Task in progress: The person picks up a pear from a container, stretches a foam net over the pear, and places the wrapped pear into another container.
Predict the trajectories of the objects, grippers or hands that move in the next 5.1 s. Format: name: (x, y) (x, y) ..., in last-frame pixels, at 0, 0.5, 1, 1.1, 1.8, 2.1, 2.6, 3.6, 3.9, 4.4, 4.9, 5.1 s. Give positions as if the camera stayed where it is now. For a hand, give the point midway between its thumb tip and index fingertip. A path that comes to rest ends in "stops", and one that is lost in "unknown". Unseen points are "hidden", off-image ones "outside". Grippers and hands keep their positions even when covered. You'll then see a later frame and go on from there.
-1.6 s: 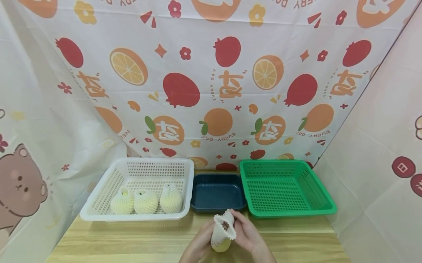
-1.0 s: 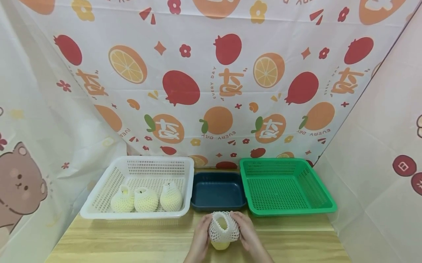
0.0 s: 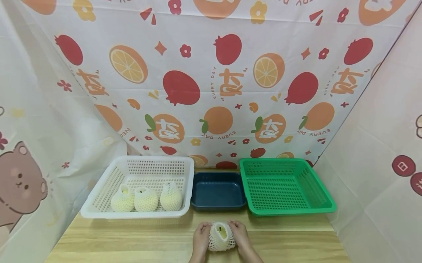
yellow pear: (221, 237) (221, 237) (221, 237) (221, 237) (221, 238) (222, 237) (222, 231) (220, 231) (220, 232) (220, 230) (220, 214) (220, 204)
white foam net: (222, 237) (221, 237) (221, 236) (221, 237) (222, 237) (223, 237) (222, 230) (220, 230) (220, 231) (220, 229) (220, 216) (220, 206)
left hand: (199, 225) (198, 227) (198, 229) (197, 230) (209, 236) (212, 236) (211, 233) (209, 232) (208, 234) (208, 233) (206, 216) (204, 206)
right hand: (217, 224) (218, 225) (218, 227) (218, 227) (218, 227) (220, 227) (215, 231) (213, 231) (212, 231) (212, 232) (216, 216) (218, 209)

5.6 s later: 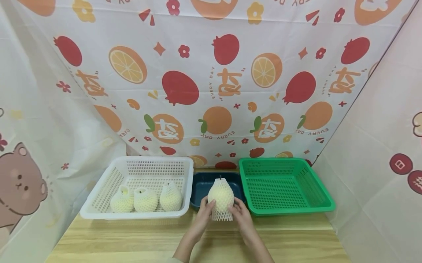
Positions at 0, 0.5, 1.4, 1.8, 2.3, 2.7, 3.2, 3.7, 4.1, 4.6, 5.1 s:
yellow pear: (221, 197) (221, 197) (222, 204) (221, 205) (227, 207) (231, 209) (231, 212) (230, 217) (225, 214) (228, 214) (220, 215)
white foam net: (221, 199) (222, 199) (222, 204) (221, 205) (227, 207) (231, 211) (232, 215) (231, 220) (225, 214) (228, 216) (220, 217)
left hand: (201, 199) (204, 200) (210, 207) (208, 206) (210, 210) (212, 214) (211, 209) (215, 215) (213, 215) (212, 216) (204, 212)
right hand: (219, 202) (221, 202) (223, 203) (220, 205) (219, 204) (225, 201) (226, 201) (226, 205) (222, 206) (223, 209) (215, 210)

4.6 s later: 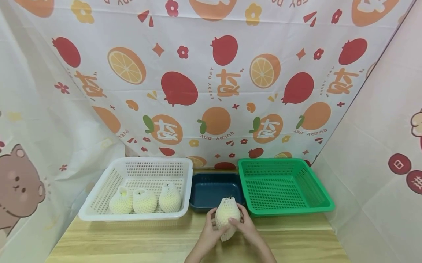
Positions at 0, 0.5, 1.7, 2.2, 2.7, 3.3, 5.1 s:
yellow pear: (228, 215) (219, 216) (196, 206) (195, 203) (185, 190) (157, 166) hidden
white foam net: (228, 217) (219, 218) (196, 207) (195, 204) (186, 190) (158, 166) hidden
left hand: (211, 216) (203, 212) (180, 205) (180, 202) (167, 188) (143, 163) unknown

